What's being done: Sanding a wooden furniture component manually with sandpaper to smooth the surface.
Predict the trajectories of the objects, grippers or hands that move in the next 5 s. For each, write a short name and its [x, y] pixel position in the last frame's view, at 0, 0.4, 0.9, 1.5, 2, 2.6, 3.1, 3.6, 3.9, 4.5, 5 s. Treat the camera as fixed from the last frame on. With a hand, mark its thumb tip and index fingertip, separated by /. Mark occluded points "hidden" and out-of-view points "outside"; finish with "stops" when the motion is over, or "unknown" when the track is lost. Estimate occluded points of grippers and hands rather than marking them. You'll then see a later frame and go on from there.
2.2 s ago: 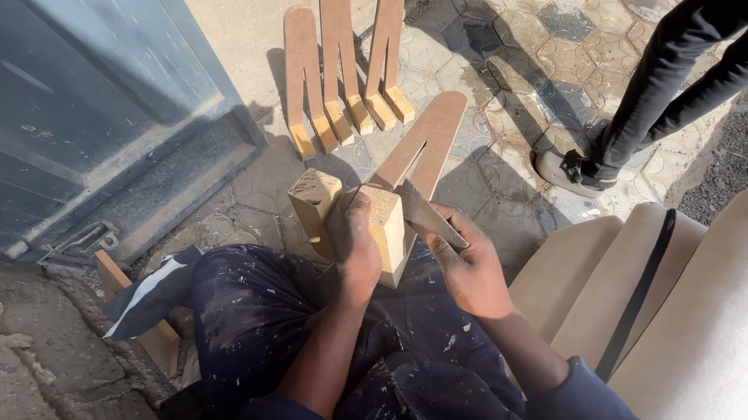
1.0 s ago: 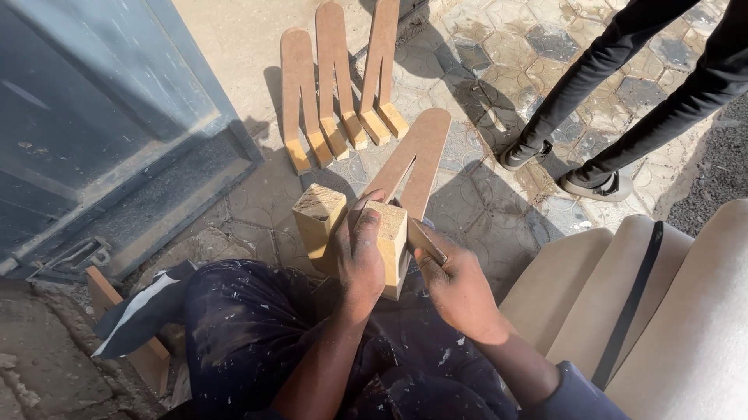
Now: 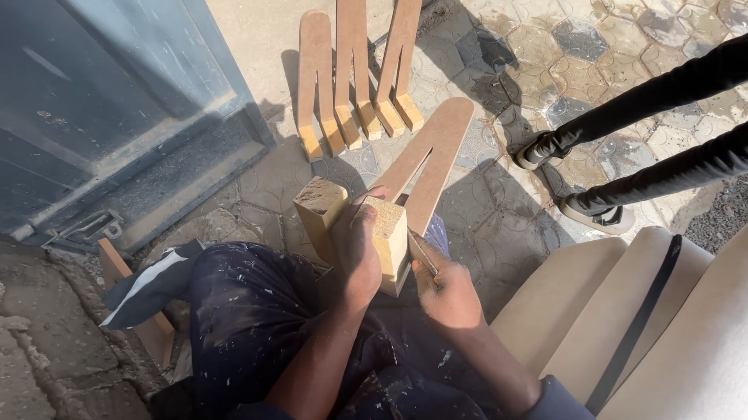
forked wooden furniture piece with two block feet: [406, 170] [403, 171] [407, 173] [394, 194] [405, 180] [402, 182] [405, 183] [409, 179] [413, 192] stops
folded sandpaper sheet: [423, 254] [430, 245] [431, 247] [434, 192] [463, 241] [466, 247] [485, 249] [501, 241] [472, 247] [369, 311] [384, 301]
left hand: [375, 210]/[385, 187] [378, 207]/[387, 184] [376, 206]/[386, 183] [373, 202]/[384, 183] [358, 199]/[358, 188] [418, 258]/[415, 222] [432, 267]/[416, 232] [408, 250]/[370, 207] [368, 260]/[351, 211] [356, 270]/[356, 218] [361, 261]/[354, 209]
right hand: [413, 256]/[405, 226] [417, 245]/[408, 217] [420, 252]/[415, 224] [432, 202]/[429, 182] [478, 231]/[469, 249] [490, 236]/[481, 262] [488, 238]/[483, 233] [503, 232]/[504, 231] [501, 236]/[482, 234] [367, 274]/[382, 283] [384, 272]/[387, 276]

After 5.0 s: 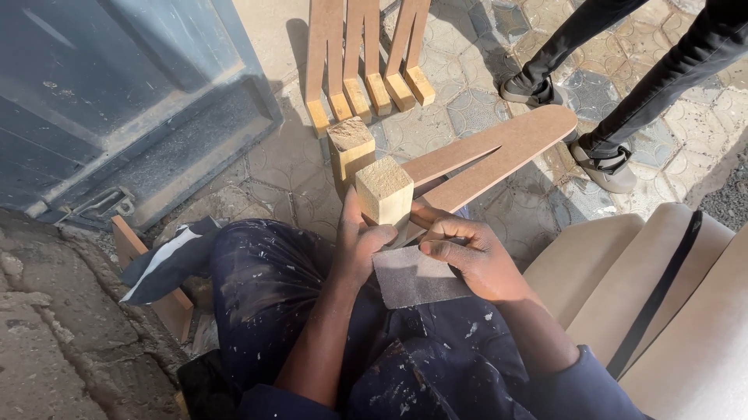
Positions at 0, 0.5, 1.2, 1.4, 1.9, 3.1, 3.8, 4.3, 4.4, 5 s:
forked wooden furniture piece with two block feet: [442, 166] [461, 180] [462, 180] [463, 170] [469, 173] [451, 174] [449, 173] [456, 170] [454, 169] [458, 160]
folded sandpaper sheet: [418, 276] [432, 248] [410, 250] [393, 231] [395, 230] [404, 237] [394, 226] [388, 235] [379, 216] [389, 208]
left hand: [392, 236]/[383, 184] [382, 251]/[384, 187] [372, 251]/[367, 192] [369, 250]/[365, 185] [375, 253]/[360, 190] [367, 191]/[360, 187] [357, 196]/[359, 197] [357, 197]/[362, 204] [355, 195]/[360, 203] [354, 196]/[366, 195]
right hand: [418, 247]/[420, 252] [416, 257]/[420, 219] [424, 273]/[394, 207] [397, 249]/[386, 210] [401, 232]/[382, 207] [404, 243]/[382, 205] [395, 240]/[374, 198] [390, 238]/[365, 200] [383, 225]/[355, 185] [391, 216]/[367, 179]

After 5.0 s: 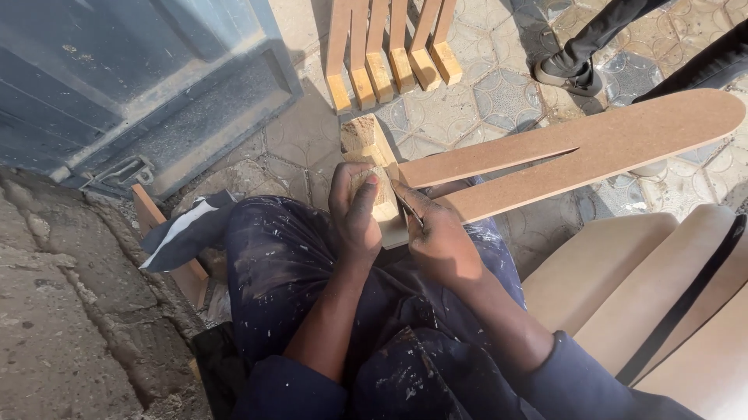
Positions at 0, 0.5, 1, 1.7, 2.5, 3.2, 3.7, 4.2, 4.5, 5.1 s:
forked wooden furniture piece with two block feet: [486, 159] [483, 171] [474, 174] [487, 173] [490, 172] [492, 170] [492, 169] [488, 168] [489, 170] [494, 167]
folded sandpaper sheet: [408, 205] [428, 225] [420, 216] [416, 215] [446, 235] [430, 226] [425, 221] [424, 222] [422, 223] [419, 202]
left hand: [372, 191]/[384, 191] [385, 182]/[388, 177] [378, 185]/[379, 173] [378, 187]/[376, 178] [360, 186]/[369, 166] [370, 191]/[377, 176] [368, 186]/[378, 177] [373, 185]/[377, 176] [365, 185]/[374, 183] [372, 187]/[380, 185]
right hand: [409, 213]/[387, 174] [420, 228]/[407, 188] [410, 221]/[397, 187] [412, 214]/[394, 178] [444, 236]/[444, 216] [423, 237]/[420, 238] [417, 220]/[416, 240] [424, 236]/[423, 243] [418, 238]/[420, 246] [416, 214]/[422, 225]

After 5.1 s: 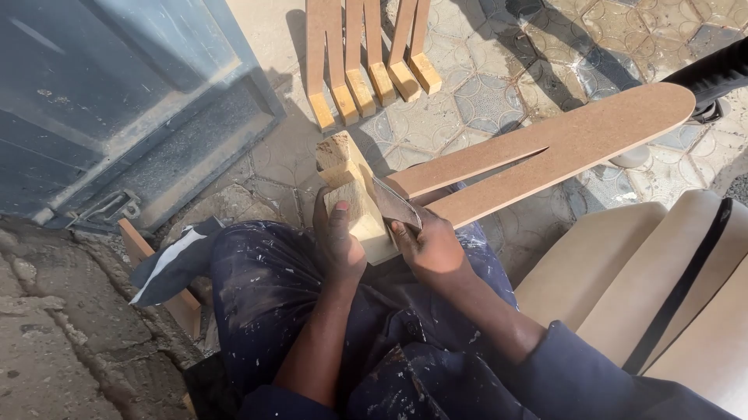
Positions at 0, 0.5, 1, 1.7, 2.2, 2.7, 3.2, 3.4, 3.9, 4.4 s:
folded sandpaper sheet: [396, 205] [402, 181] [400, 212] [404, 228] [394, 231] [378, 241] [380, 245] [383, 233] [387, 218] [399, 213]
left hand: [345, 195]/[354, 192] [355, 199]/[353, 194] [340, 196]/[347, 191] [345, 199]/[353, 191] [357, 194]/[359, 182] [356, 194]/[359, 181] [356, 193]/[353, 177] [360, 188]/[362, 182] [366, 182]/[365, 182] [345, 193]/[343, 181]
right hand: [394, 218]/[402, 228] [401, 190]/[400, 207] [399, 219]/[402, 234] [399, 236]/[405, 249] [398, 259]/[400, 220] [365, 268]/[397, 215] [369, 274]/[395, 218] [387, 273]/[396, 210] [389, 256]/[397, 195] [399, 250]/[400, 267]

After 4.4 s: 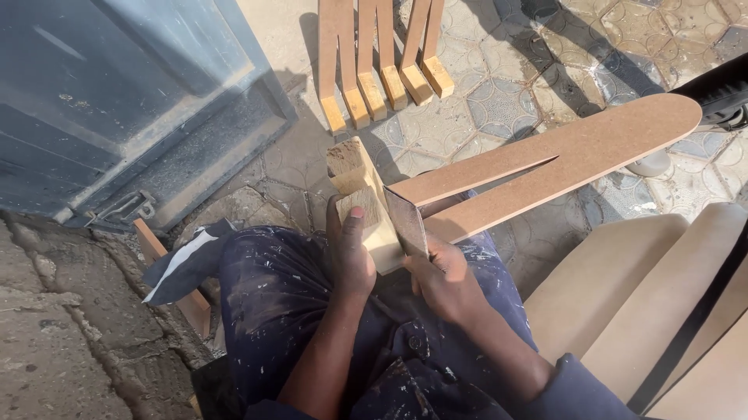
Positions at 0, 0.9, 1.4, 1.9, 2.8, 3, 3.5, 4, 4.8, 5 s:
folded sandpaper sheet: [407, 224] [413, 220] [405, 223] [407, 218] [408, 210] [406, 190] [395, 206] [404, 223] [396, 229] [392, 220]
left hand: [353, 202]/[352, 189] [348, 208]/[350, 186] [356, 212]/[355, 192] [356, 210]/[356, 193] [361, 208]/[358, 197] [362, 204]/[358, 190] [355, 214]/[353, 196] [352, 211]/[351, 192] [364, 217]/[356, 198] [357, 222]/[355, 208]
right hand: [406, 261]/[407, 278] [420, 235]/[418, 259] [406, 230]/[402, 248] [413, 222]/[403, 247] [404, 205]/[397, 241] [397, 205]/[392, 234] [391, 205]/[401, 235] [396, 226]/[387, 207] [386, 232]/[376, 223] [389, 223]/[385, 221]

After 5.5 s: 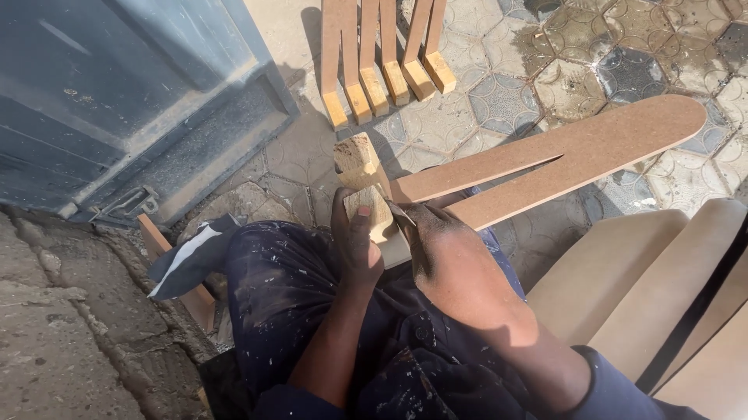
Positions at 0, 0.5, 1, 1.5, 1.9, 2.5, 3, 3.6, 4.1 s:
folded sandpaper sheet: [402, 218] [402, 229] [405, 211] [410, 219] [407, 211] [407, 223] [458, 220] [358, 288] [365, 293]
left hand: [362, 207]/[365, 203] [357, 216]/[356, 197] [373, 209]/[370, 199] [373, 210]/[374, 207] [369, 211]/[369, 202] [359, 215]/[358, 202] [345, 206]/[355, 194] [343, 203]/[338, 189] [357, 209]/[359, 189]
right hand: [406, 226]/[401, 233] [415, 244]/[413, 237] [416, 241]/[413, 240] [416, 231]/[411, 228] [418, 230]/[416, 229] [416, 234]/[417, 227] [456, 213]/[463, 216] [359, 284]/[356, 270] [367, 284]/[363, 286]

